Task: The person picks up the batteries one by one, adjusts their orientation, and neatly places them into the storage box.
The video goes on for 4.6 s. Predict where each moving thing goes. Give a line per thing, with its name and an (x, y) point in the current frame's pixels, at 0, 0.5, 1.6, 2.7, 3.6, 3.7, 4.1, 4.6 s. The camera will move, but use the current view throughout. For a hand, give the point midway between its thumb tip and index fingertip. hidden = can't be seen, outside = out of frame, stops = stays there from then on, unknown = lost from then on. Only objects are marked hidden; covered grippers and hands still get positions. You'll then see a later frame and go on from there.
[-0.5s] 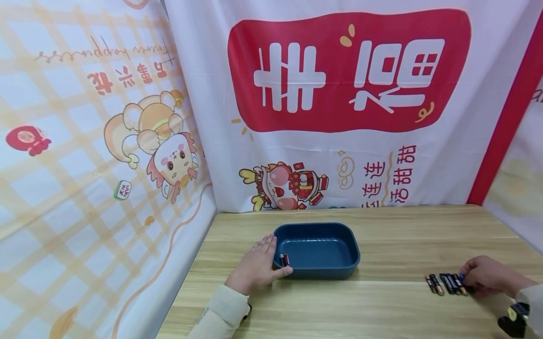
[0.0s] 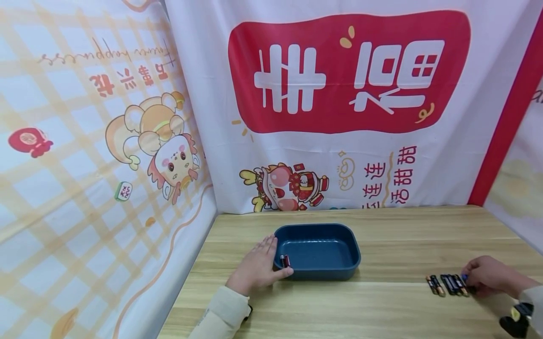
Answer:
blue-tipped battery: hidden (466, 274) (427, 252) (396, 235) (367, 233) (364, 233) (352, 232) (335, 236)

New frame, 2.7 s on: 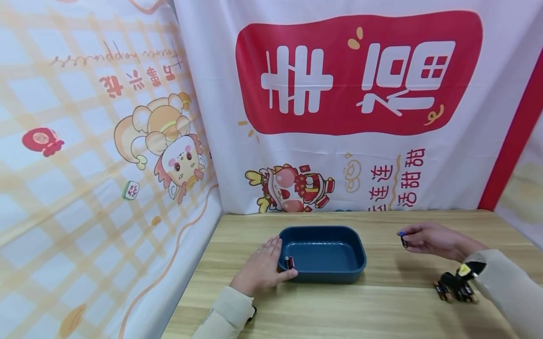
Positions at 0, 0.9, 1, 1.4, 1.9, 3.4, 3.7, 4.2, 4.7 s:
blue-tipped battery: (403, 239) (373, 237) (370, 236) (358, 235) (341, 239) (319, 251) (314, 252) (306, 258) (301, 259)
right hand: (395, 236) (366, 233) (363, 233) (352, 231) (335, 235) (312, 248) (307, 248) (300, 254) (296, 255)

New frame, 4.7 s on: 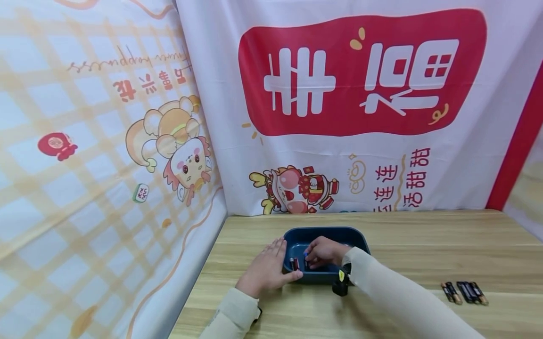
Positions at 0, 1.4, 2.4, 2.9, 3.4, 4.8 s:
right hand: (301, 256) (296, 260) (296, 260) (299, 258) (311, 257) (359, 251)

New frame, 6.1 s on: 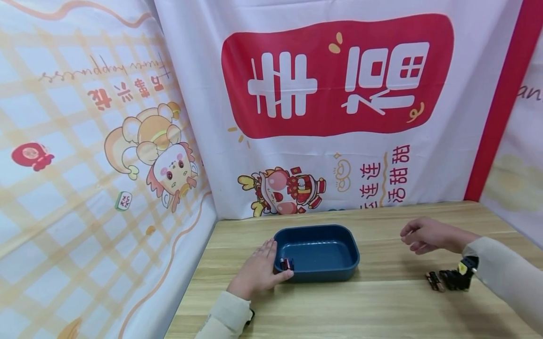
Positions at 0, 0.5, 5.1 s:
right hand: (397, 239) (411, 243) (452, 275)

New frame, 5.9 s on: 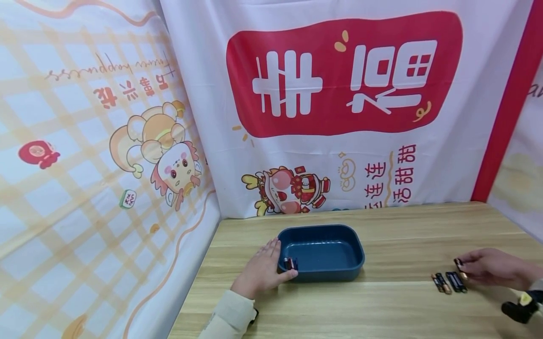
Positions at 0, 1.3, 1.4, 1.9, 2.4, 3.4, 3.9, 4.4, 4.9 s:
black and gold battery: (461, 268) (439, 256) (436, 254) (422, 250) (409, 244) (376, 239) (365, 241) (358, 242) (349, 243)
right hand: (454, 267) (433, 255) (429, 254) (415, 247) (401, 241) (368, 235) (358, 237) (352, 238) (342, 239)

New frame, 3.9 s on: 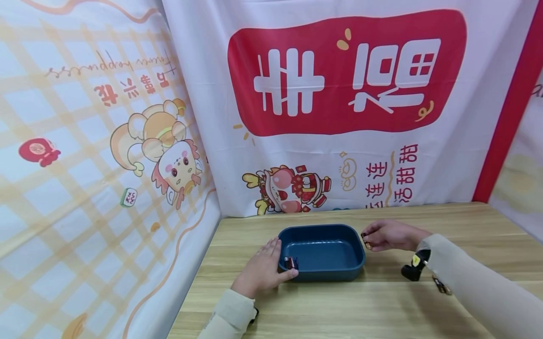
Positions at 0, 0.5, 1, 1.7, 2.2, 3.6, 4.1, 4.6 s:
black and gold battery: (367, 241) (359, 241) (350, 243) (337, 249) (327, 253) (308, 259) (304, 260) (302, 262)
right hand: (359, 237) (353, 238) (343, 239) (330, 244) (320, 248) (301, 255) (297, 255) (296, 258)

